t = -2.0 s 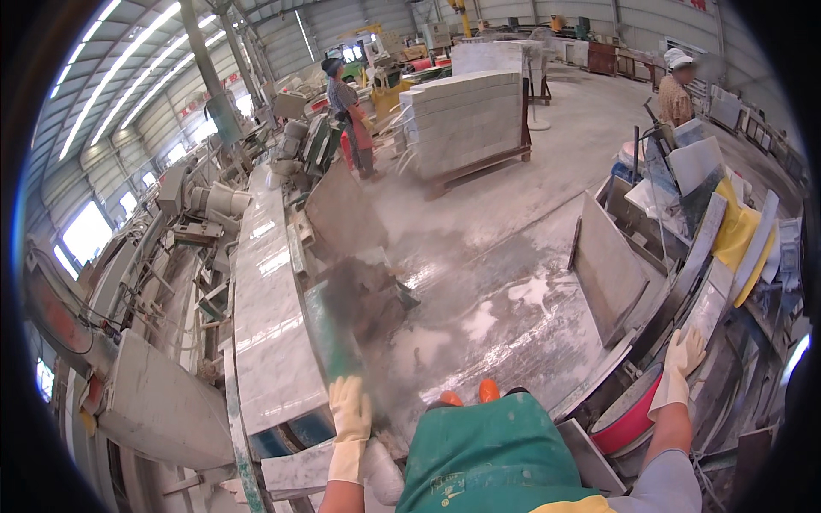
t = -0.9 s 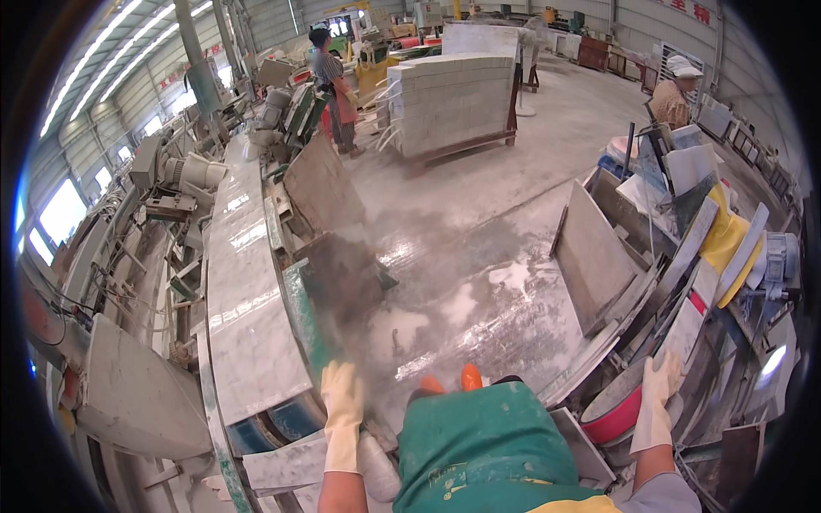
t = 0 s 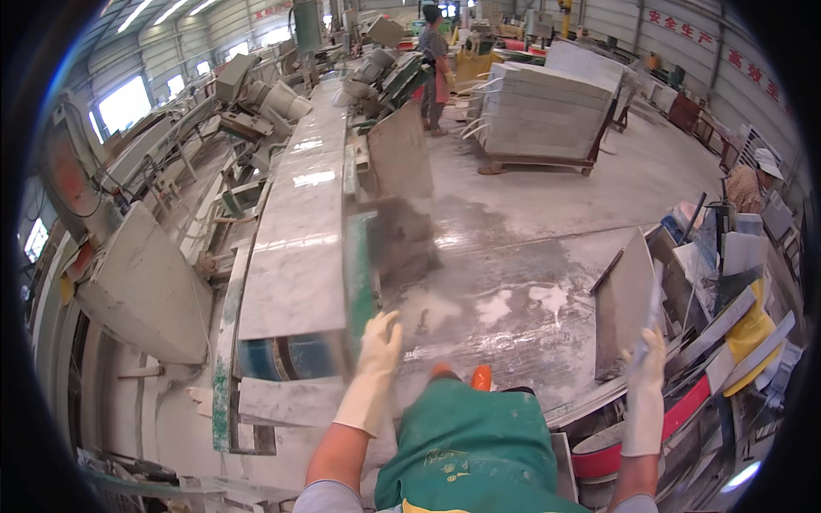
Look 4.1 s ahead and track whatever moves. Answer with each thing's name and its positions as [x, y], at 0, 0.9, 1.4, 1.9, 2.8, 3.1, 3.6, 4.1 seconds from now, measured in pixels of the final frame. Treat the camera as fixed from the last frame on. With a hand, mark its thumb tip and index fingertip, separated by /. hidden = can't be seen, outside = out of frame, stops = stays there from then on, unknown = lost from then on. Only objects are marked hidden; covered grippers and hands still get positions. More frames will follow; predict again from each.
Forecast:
white marble tile: [650, 314] [289, 399] [295, 403] [288, 399] [298, 406] stops
white marble tile: [718, 371] [718, 371] [718, 371] [718, 371] [711, 381] [711, 380] [708, 383] [705, 388]
left hand: [397, 327]/[393, 314] [284, 406]/[277, 401] [273, 426]/[282, 435] [326, 364]/[324, 355] [290, 376]/[290, 389] [291, 376]/[291, 388] [288, 431]/[293, 378] [288, 429]/[295, 379]
right hand: [644, 332]/[648, 316] [432, 351]/[425, 318] [563, 352]/[564, 333] [681, 365]/[689, 357] [688, 399]/[697, 393] [687, 399]/[696, 393] [684, 401]/[693, 396] [681, 406]/[691, 399]

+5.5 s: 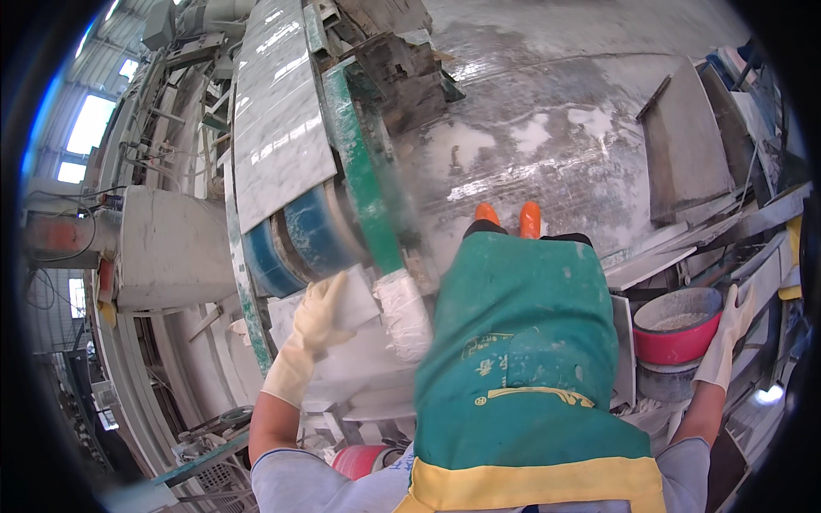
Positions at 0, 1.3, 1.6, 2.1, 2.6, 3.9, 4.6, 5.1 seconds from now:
white marble tile: [761, 283] [775, 276] [777, 287] [552, 72] [265, 234] [251, 226] [231, 235] [400, 177]
left hand: [352, 334]/[342, 275] [326, 329]/[321, 278] [324, 327]/[315, 279] [442, 156]/[455, 147] [294, 219]/[299, 211] [299, 209]/[308, 220] [302, 207]/[289, 200] [380, 196]/[364, 169]
right hand: [736, 287]/[752, 285] [754, 289]/[760, 297] [795, 279]/[777, 273] [596, 164]/[583, 95] [464, 148]/[424, 94] [691, 247]/[696, 229] [755, 275]/[762, 277] [755, 279]/[752, 287]

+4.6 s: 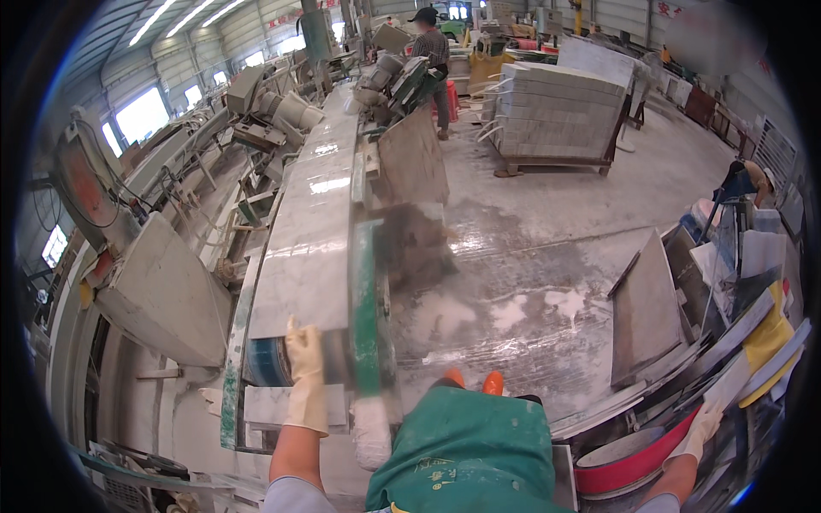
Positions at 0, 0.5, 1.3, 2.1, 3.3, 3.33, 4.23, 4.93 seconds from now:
white marble tile: [300, 319] [301, 298] stops
white marble tile: [726, 385] [729, 386] [730, 389] [717, 402] [705, 410] [705, 411] [690, 428] [697, 349]
left hand: [308, 324]/[299, 314] [373, 339]/[366, 313] [370, 332]/[366, 317] [369, 333]/[365, 319] [372, 333]/[367, 319] [372, 334]/[368, 319] [367, 335]/[367, 317] [420, 320]/[421, 307]
right hand: [710, 401]/[719, 399] [707, 404]/[705, 412] [692, 402]/[706, 402] [680, 405]/[697, 404] [660, 417]/[683, 411] [659, 418]/[683, 411] [640, 443]/[674, 436] [681, 379]/[700, 359]

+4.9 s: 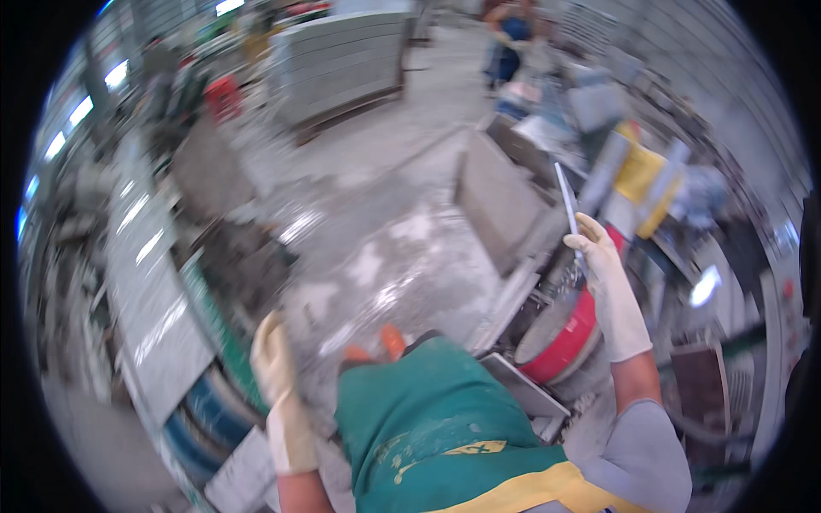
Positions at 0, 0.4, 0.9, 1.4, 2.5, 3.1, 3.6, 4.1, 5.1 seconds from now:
white marble tile: [568, 212] [261, 324] [199, 409] [198, 402] [183, 382] stops
white marble tile: [621, 214] [621, 214] [621, 214] [621, 214] [621, 214] [621, 214] [619, 227] [620, 228] [618, 236]
left hand: [280, 329]/[275, 316] [277, 326]/[280, 319] [201, 418]/[193, 419] [199, 408]/[195, 409] [251, 374]/[240, 355] stops
right hand: [566, 243]/[576, 218] [345, 347]/[294, 319] [351, 302]/[322, 273] [464, 262]/[463, 238] [598, 260]/[609, 255] [590, 256]/[609, 243] [584, 259]/[602, 242] [586, 262]/[600, 241] [581, 268]/[599, 244]

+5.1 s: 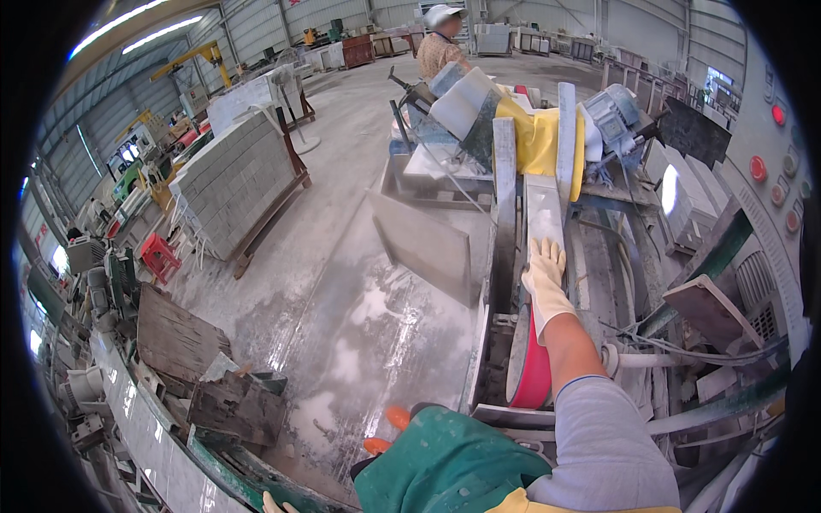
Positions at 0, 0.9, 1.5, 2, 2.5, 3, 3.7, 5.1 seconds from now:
white marble tile: [544, 227] [545, 240] [545, 248] [548, 250] [549, 234] [275, 418] outside outside
right hand: [529, 272]/[535, 238] [524, 266]/[538, 249] [528, 276]/[537, 261] [537, 277]/[557, 254] [541, 255]/[551, 231] [355, 408]/[312, 370] [320, 394]/[296, 370] [482, 281]/[477, 263]

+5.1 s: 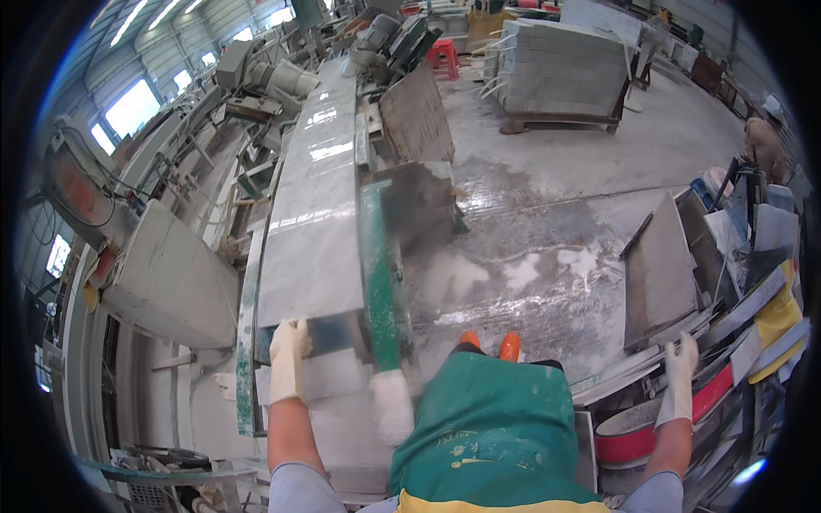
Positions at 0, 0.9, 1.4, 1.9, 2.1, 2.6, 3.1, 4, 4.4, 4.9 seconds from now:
white marble tile: [310, 303] [322, 287] stops
left hand: [304, 316]/[308, 327] [398, 311]/[394, 288] stops
right hand: [672, 346]/[682, 333] [717, 373]/[723, 371] [714, 374]/[724, 367] [721, 366]/[720, 374] [723, 365]/[722, 373] [715, 371]/[726, 373] unknown

